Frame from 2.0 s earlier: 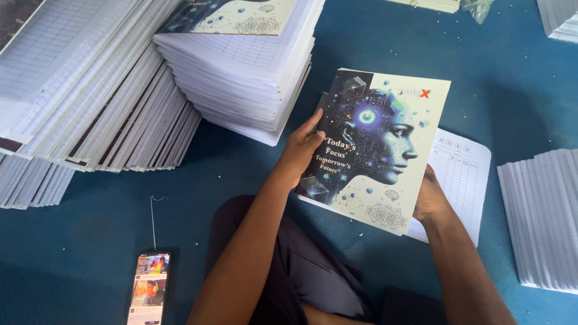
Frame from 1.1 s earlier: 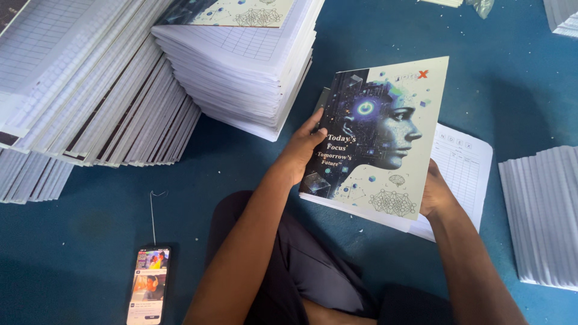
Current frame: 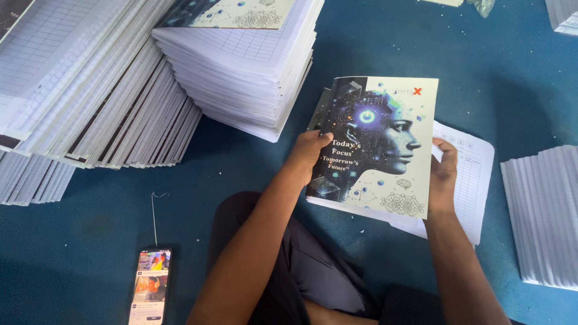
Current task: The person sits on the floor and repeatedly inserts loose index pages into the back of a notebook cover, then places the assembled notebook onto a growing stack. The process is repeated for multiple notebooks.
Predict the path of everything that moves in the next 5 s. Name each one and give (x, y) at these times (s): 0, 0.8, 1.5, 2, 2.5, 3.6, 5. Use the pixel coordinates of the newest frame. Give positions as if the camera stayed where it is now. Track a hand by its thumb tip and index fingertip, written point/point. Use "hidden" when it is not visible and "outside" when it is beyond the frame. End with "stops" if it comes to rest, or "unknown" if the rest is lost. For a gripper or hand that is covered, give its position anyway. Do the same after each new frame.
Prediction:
notebook with blue face cover: (375, 146) (370, 146) (366, 151) (401, 109) outside outside outside
left hand: (332, 135)/(337, 137) (329, 134)/(335, 136) (330, 132)/(336, 133) (314, 110)/(335, 117) (320, 117)/(333, 122) (320, 116)/(330, 119) (356, 148)/(352, 151)
right hand: (413, 160)/(427, 143) (405, 155)/(413, 164) (401, 170)/(390, 163) (447, 132)/(434, 121) outside (268, 9)/(280, 29) (439, 168)/(447, 172)

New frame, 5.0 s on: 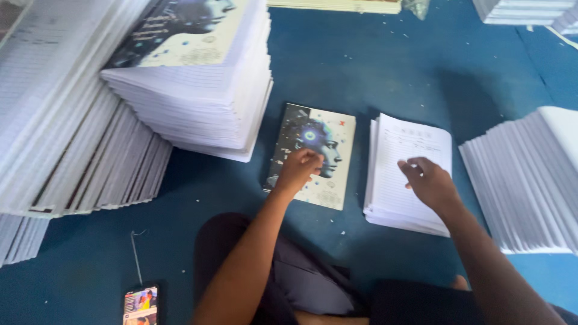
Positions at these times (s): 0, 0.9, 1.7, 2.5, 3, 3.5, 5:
folded white index sheet: (409, 173) (429, 170) (438, 169) (415, 168) (401, 170) (406, 170) (427, 179)
bundle of ruled pages: (562, 144) (562, 144) (562, 144) (562, 144) (562, 144) (562, 144) (575, 181)
left hand: (323, 158)/(320, 161) (393, 221)/(408, 197) (447, 183)/(427, 189) (350, 161)/(341, 164) (333, 174)/(326, 164) (336, 172)/(330, 162) (560, 178)/(559, 191)
right hand: (401, 164)/(411, 166) (455, 208)/(463, 210) (448, 203)/(455, 211) (469, 208)/(476, 216) (468, 212)/(479, 216) (510, 197)/(528, 191) (557, 212)/(569, 198)

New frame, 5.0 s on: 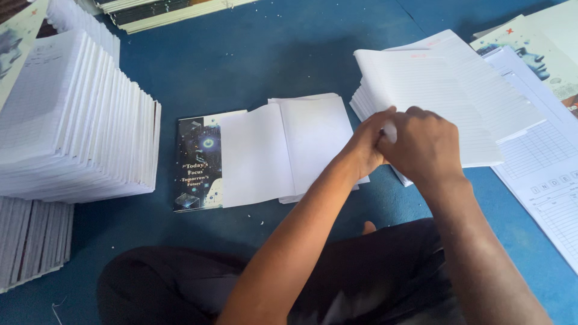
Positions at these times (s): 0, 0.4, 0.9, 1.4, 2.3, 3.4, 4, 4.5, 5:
folded white index sheet: (287, 151) (287, 151) (287, 151) (274, 148) (269, 144) (314, 140) (304, 139) (287, 150) (282, 150)
bundle of ruled pages: (426, 104) (402, 119) (348, 108) (330, 110) (323, 128) (327, 135) (308, 133) (290, 143) (287, 147)
left hand: (389, 109)/(401, 120) (362, 131)/(369, 127) (300, 125)/(309, 120) (252, 163)/(258, 163) (258, 187)/(254, 178) (275, 181)/(276, 162) (259, 164)/(253, 150) (245, 163)/(246, 147) (240, 163)/(239, 149)
right hand: (384, 141)/(391, 125) (415, 133)/(452, 120) (376, 129)/(383, 119) (346, 134)/(353, 121) (340, 143)/(349, 132) (345, 144)/(348, 142) (334, 146)/(334, 137) (318, 152)/(318, 149) (316, 158)/(316, 154)

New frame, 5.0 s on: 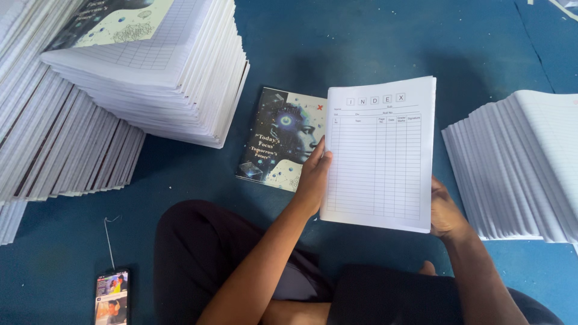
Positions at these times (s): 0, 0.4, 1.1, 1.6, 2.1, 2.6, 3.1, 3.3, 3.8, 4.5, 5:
folded white index sheet: (378, 155) (378, 157) (378, 155) (390, 150) (389, 153) (390, 154) (419, 148) (416, 152) (409, 154) (340, 144) (352, 111)
bundle of ruled pages: (380, 153) (380, 155) (378, 155) (390, 150) (389, 153) (390, 154) (419, 148) (416, 152) (409, 154) (340, 144) hidden
notebook cover with blue face: (284, 138) (284, 138) (284, 138) (284, 138) (284, 138) (284, 138) (294, 143) (296, 150) (292, 144) (281, 117) (306, 134)
left hand: (331, 154)/(330, 138) (334, 155)/(343, 150) (344, 155)/(350, 155) (363, 140)/(373, 143) (355, 143)/(361, 144) (343, 147)/(344, 151) (294, 204)/(304, 166) (294, 201)/(307, 171) (289, 159)/(287, 159) (277, 155)/(272, 141) (302, 185)/(297, 157)
right hand: (413, 177)/(405, 170) (405, 181)/(403, 175) (405, 179)/(404, 178) (458, 157)/(411, 165) (425, 162)/(403, 162) (409, 172)/(411, 157) (434, 166)/(435, 151) (431, 168)/(435, 153) (424, 170)/(429, 156) (350, 155)/(356, 145) (329, 150)/(331, 137)

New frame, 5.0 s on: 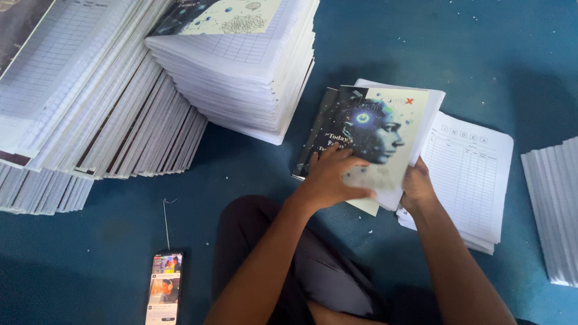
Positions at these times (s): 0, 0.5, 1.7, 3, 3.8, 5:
folded white index sheet: (424, 122) (439, 91) hidden hidden hidden hidden
notebook cover with blue face: (375, 140) (368, 141) (378, 143) (377, 139) (402, 78) outside
left hand: (370, 193)/(367, 163) (324, 133)/(320, 112) (328, 133)/(317, 108) (334, 143)/(324, 110) (308, 118)/(326, 122) (310, 119)/(325, 117)
right hand: (393, 158)/(395, 146) (405, 154)/(399, 141) (405, 161)/(399, 153) (420, 153)/(415, 137) (445, 107)/(436, 86) outside

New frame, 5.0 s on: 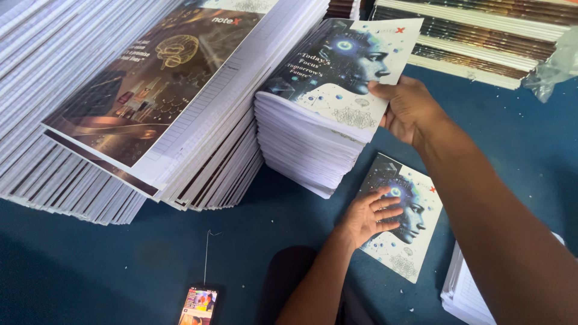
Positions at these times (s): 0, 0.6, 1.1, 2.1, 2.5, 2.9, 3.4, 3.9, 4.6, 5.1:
notebook cover with blue face: (341, 74) (336, 80) (344, 64) (333, 62) stops
folded white index sheet: (470, 284) (470, 284) (470, 284) (470, 284) (470, 284) outside outside outside outside outside
left hand: (380, 192)/(390, 190) (381, 191)/(392, 189) (377, 194)/(386, 195) (418, 229)/(418, 219) (444, 266)/(446, 257) (483, 313)/(508, 294) outside/(525, 313) outside/(518, 314) (564, 296)/(558, 299) (456, 235)/(448, 232)
right hand: (371, 83)/(369, 79) (361, 100)/(375, 116) (411, 75)/(391, 101) (533, 302)/(543, 296) outside outside outside outside outside outside

